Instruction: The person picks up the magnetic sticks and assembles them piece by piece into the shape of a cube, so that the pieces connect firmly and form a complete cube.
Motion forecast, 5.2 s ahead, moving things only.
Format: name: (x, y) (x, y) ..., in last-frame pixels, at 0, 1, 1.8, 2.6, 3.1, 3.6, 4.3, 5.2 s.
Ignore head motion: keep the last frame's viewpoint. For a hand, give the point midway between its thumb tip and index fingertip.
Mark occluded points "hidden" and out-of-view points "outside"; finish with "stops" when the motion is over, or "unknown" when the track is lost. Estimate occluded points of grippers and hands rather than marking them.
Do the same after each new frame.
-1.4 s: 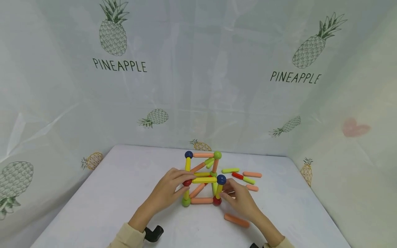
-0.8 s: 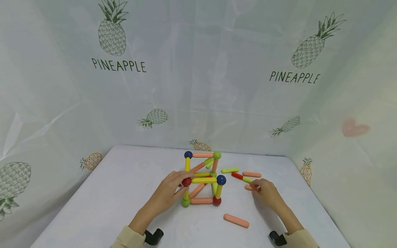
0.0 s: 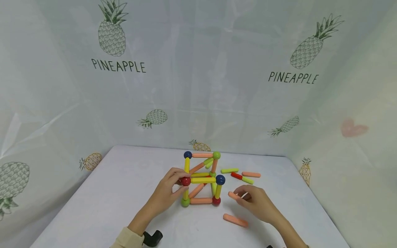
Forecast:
short pink magnetic stick: (234, 196) (197, 190) (195, 189) stops
long pink magnetic stick: (235, 220) (235, 220) (235, 220) (235, 220) (235, 220) (219, 209) (208, 200) (206, 195)
right hand: (236, 201) (198, 193) (197, 192) (226, 209) (233, 223) (216, 212) (207, 204) (206, 198)

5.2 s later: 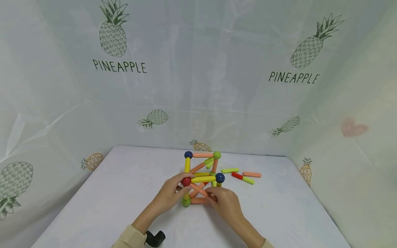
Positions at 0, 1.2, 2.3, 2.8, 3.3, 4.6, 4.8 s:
magnetic stick-and-ball cube frame: (202, 178) (202, 178) (198, 178) (195, 179) stops
long pink magnetic stick: (252, 174) (252, 174) (252, 174) (252, 174) (252, 174) (252, 174) (243, 171)
left hand: (194, 184) (191, 180) (199, 190) (196, 189) (194, 190) (186, 190) (187, 190)
right hand: (207, 198) (217, 202) (200, 209) (196, 214) (213, 207) (258, 178) (249, 175)

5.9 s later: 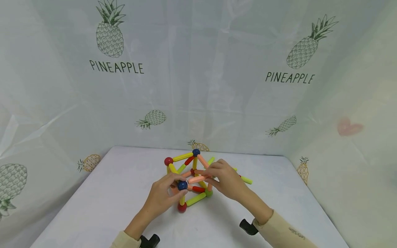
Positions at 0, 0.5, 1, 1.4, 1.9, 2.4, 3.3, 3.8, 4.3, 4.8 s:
long lime-green magnetic stick: (229, 170) (229, 170) (229, 170) (229, 170) (229, 170) (229, 170) (228, 169) (229, 170) (228, 173) (221, 190)
right hand: (203, 181) (203, 181) (202, 180) (204, 181) (205, 181) (238, 175) (235, 171) (235, 172) (234, 177) (227, 192)

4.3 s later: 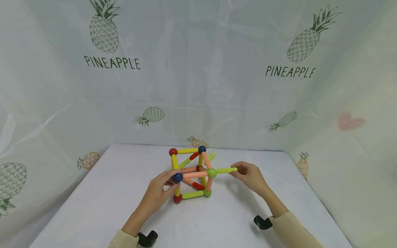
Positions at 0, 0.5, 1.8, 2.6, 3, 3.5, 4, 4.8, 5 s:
long lime-green magnetic stick: (227, 170) (221, 187) (189, 191) stops
short lime-green magnetic stick: (246, 177) (246, 177) (246, 177) (246, 177) (246, 177) (246, 177) (245, 176) (242, 175) (233, 183)
left hand: (181, 181) (181, 181) (179, 180) (186, 195) stops
right hand: (233, 173) (227, 188) (193, 190) (193, 190) (194, 191) (229, 187) (244, 177) (240, 179) (232, 184)

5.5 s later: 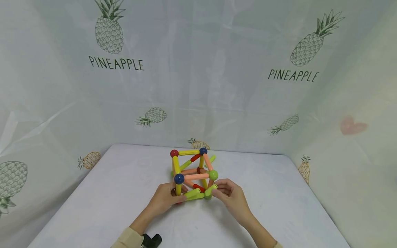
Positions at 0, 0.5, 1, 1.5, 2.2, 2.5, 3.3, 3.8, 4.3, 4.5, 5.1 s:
short lime-green magnetic stick: (212, 189) (206, 188) (205, 188) (204, 184) (203, 182) (202, 183) (203, 182) (205, 185) stops
left hand: (187, 197) (187, 197) (187, 197) (187, 197) (186, 196) (184, 193) (180, 181) (183, 185) stops
right hand: (215, 191) (210, 190) (212, 187) (211, 181) (210, 180) (211, 181) (211, 180) (219, 182) (219, 164) (214, 165) (216, 168)

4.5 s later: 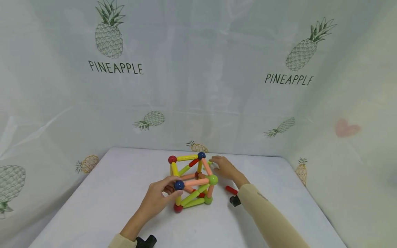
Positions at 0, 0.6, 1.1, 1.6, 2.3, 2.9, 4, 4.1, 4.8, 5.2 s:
long pink magnetic stick: (197, 182) (196, 182) (197, 183) (199, 184) (198, 185) (199, 187) (206, 190) stops
long lime-green magnetic stick: (190, 198) (189, 198) (191, 199) (193, 200) (194, 200) (194, 202) (200, 205) stops
short lime-green magnetic stick: (203, 188) (203, 188) (204, 188) (207, 189) (207, 189) (206, 191) (211, 193) stops
short red magnetic stick: (231, 190) (231, 190) (231, 190) (231, 190) (231, 190) (231, 190) (231, 190) (231, 190) (231, 190) (220, 169)
long lime-green magnetic stick: (209, 164) (213, 168) (222, 164) (201, 162) (188, 167) (185, 169) (188, 175) stops
left hand: (181, 189) (181, 189) (183, 191) (185, 192) (173, 177) (171, 166) (180, 172) stops
right hand: (212, 167) (215, 171) (224, 167) (205, 166) (189, 171) (187, 173) (195, 174) (206, 169) (236, 193) (224, 175)

